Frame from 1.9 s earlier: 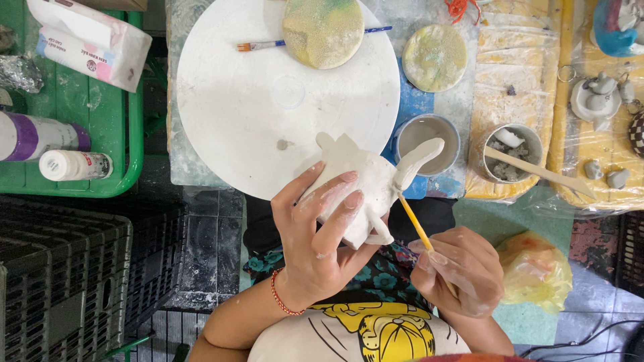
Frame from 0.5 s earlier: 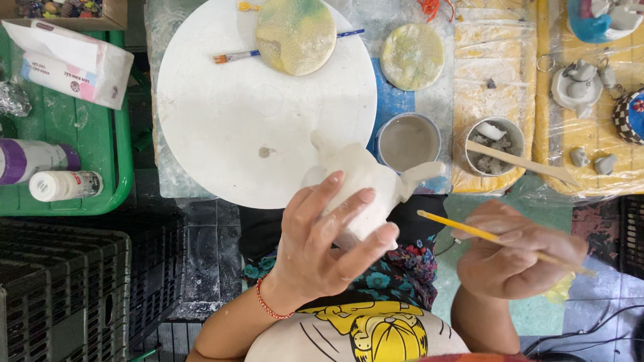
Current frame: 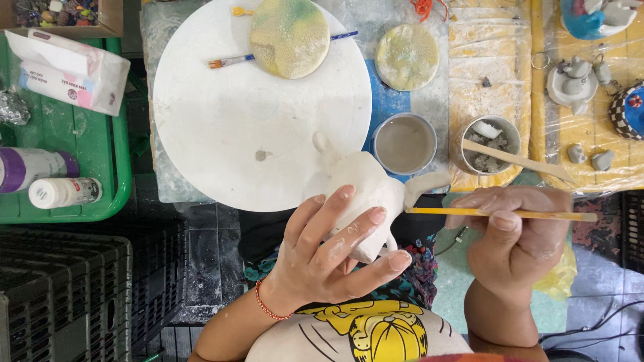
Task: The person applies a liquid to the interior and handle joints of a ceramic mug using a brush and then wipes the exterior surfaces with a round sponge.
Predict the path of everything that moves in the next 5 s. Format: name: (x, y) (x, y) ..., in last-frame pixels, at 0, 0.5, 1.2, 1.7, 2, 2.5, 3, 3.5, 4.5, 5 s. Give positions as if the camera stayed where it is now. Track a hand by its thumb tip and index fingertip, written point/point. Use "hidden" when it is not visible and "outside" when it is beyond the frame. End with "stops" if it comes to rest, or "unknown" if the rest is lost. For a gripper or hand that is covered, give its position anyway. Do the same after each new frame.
white clay mug with ears: (364, 199) (363, 198) (353, 194) (354, 195) (352, 194) (355, 197) (353, 205) (350, 213) (351, 216) (344, 216)
yellow-handled brush tool: (500, 213) (495, 233) (460, 261) (478, 243) (469, 249) (481, 245) (488, 247) (478, 255) (466, 238) (452, 236)
left hand: (390, 257)/(407, 256) (385, 255)/(402, 258) (377, 241)/(381, 242) (380, 239)/(390, 243) (380, 241)/(380, 238) (374, 241)/(383, 249) (377, 255)/(376, 267) (364, 264)/(361, 278) (365, 246)/(368, 287) (354, 260)/(352, 276)
right hand: (506, 211)/(503, 203) (499, 235)/(511, 218) (460, 255)/(457, 240) (482, 242)/(480, 226) (475, 239)/(461, 230) (485, 238)/(484, 224) (504, 256)/(512, 234) (505, 261)/(525, 235) (491, 239)/(485, 236) (471, 245)/(471, 230)

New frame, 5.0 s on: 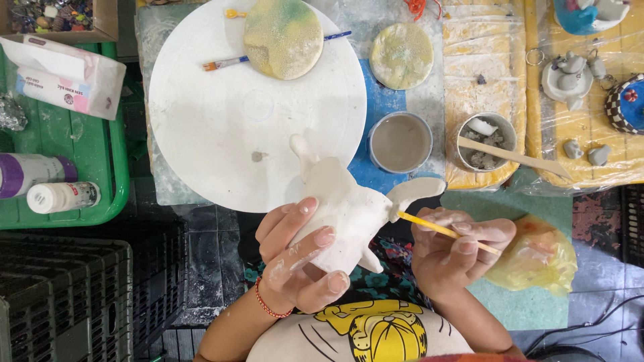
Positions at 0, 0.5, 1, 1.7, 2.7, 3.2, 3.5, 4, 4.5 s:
white clay mug with ears: (340, 215) (343, 220) (340, 220) (342, 217) (334, 213) (330, 214) (328, 213) (330, 211) (324, 210)
yellow-handled brush tool: (450, 233) (446, 238) (461, 247) (467, 250) (401, 261) (405, 267) (402, 269) (398, 266) (390, 263)
left hand: (351, 259)/(348, 275) (377, 252)/(345, 287) (369, 253)/(351, 295) (345, 227)/(332, 356) (370, 238)/(259, 264) (366, 232)/(254, 275) (366, 231)/(248, 276) (366, 233)/(249, 268) (367, 229)/(254, 282)
right hand: (469, 242)/(469, 227) (465, 247)/(474, 236) (483, 262)/(487, 244) (486, 254)/(470, 242) (401, 267)/(420, 260) (401, 264)/(421, 261) stops

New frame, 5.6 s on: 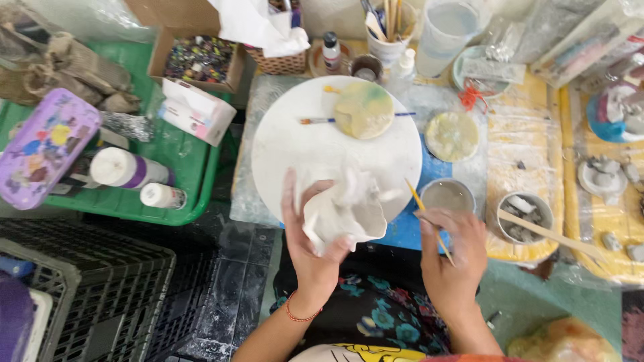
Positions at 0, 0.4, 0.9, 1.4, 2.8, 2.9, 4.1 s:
white clay mug with ears: (344, 214) (340, 199) (356, 203) (375, 221) (366, 226) (362, 221) (365, 212)
yellow-handled brush tool: (430, 221) (385, 176) stops
left hand: (353, 236)/(293, 172) (302, 207)/(326, 179) (315, 210)/(345, 183) (346, 251)/(351, 184) (366, 262)/(351, 196) (365, 255)/(352, 195) (387, 246)/(361, 180)
right hand: (425, 223)/(429, 215) (386, 217)/(394, 186) (390, 249)/(417, 187) (362, 267)/(389, 189) (372, 257)/(378, 200) (372, 250)/(377, 198) (378, 185)/(379, 170)

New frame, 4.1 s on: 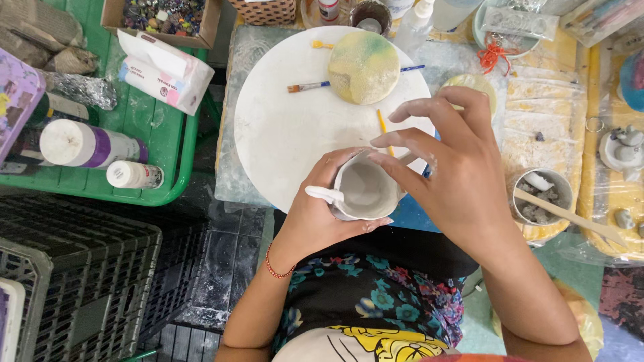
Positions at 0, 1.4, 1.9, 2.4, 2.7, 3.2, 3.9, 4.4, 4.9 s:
white clay mug with ears: (364, 187) (370, 187) (370, 188) (371, 189) (431, 227) (466, 249) (480, 281) (478, 279) (476, 276)
left hand: (386, 224)/(361, 151) (389, 221)/(367, 153) (390, 221)/(368, 153) (395, 216)/(372, 154) (450, 267)/(439, 188) (480, 288)/(473, 209) (483, 319)/(498, 249) (479, 316)/(497, 247) (474, 313)/(495, 247)
right hand: (381, 159)/(385, 141) (375, 154)/(380, 144) (373, 151)/(383, 144) (503, 158)/(514, 145) (583, 218)/(593, 212) (559, 213)/(564, 208) (553, 209)/(567, 208) (554, 211)/(567, 209) (545, 203)/(559, 208)

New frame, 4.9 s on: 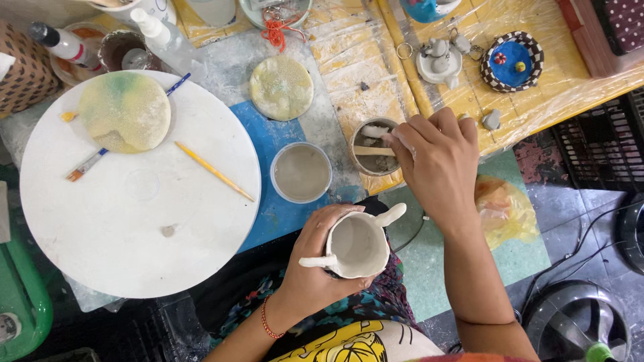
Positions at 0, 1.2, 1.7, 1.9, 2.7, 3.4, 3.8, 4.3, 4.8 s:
small whitish clay piece: (374, 132) (373, 131) (375, 140) (376, 141) (386, 135) stops
right hand: (386, 138)/(398, 137) (376, 137)/(387, 126) (378, 150)/(390, 132) (383, 153)/(384, 122) (403, 134)/(381, 123) (385, 136)/(380, 131) (385, 146)/(388, 126) (384, 153)/(387, 132) (384, 149)/(392, 129)

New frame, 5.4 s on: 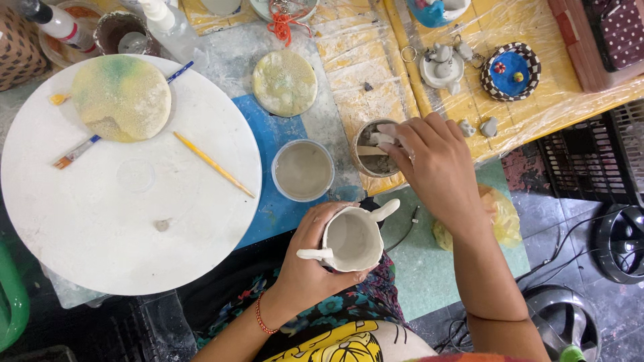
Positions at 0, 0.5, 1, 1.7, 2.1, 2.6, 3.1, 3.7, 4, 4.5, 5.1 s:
small whitish clay piece: (382, 139) (381, 139) (378, 136) (369, 105) (367, 112) stops
right hand: (385, 148)/(388, 129) (396, 145)/(394, 131) (392, 143)/(397, 130) (378, 98)/(383, 93) (384, 162)/(379, 154) (367, 222)/(363, 202) (364, 219)/(364, 204) (366, 220)/(364, 206) (402, 164)/(405, 162) (389, 143)/(394, 138) (385, 138)/(392, 134)

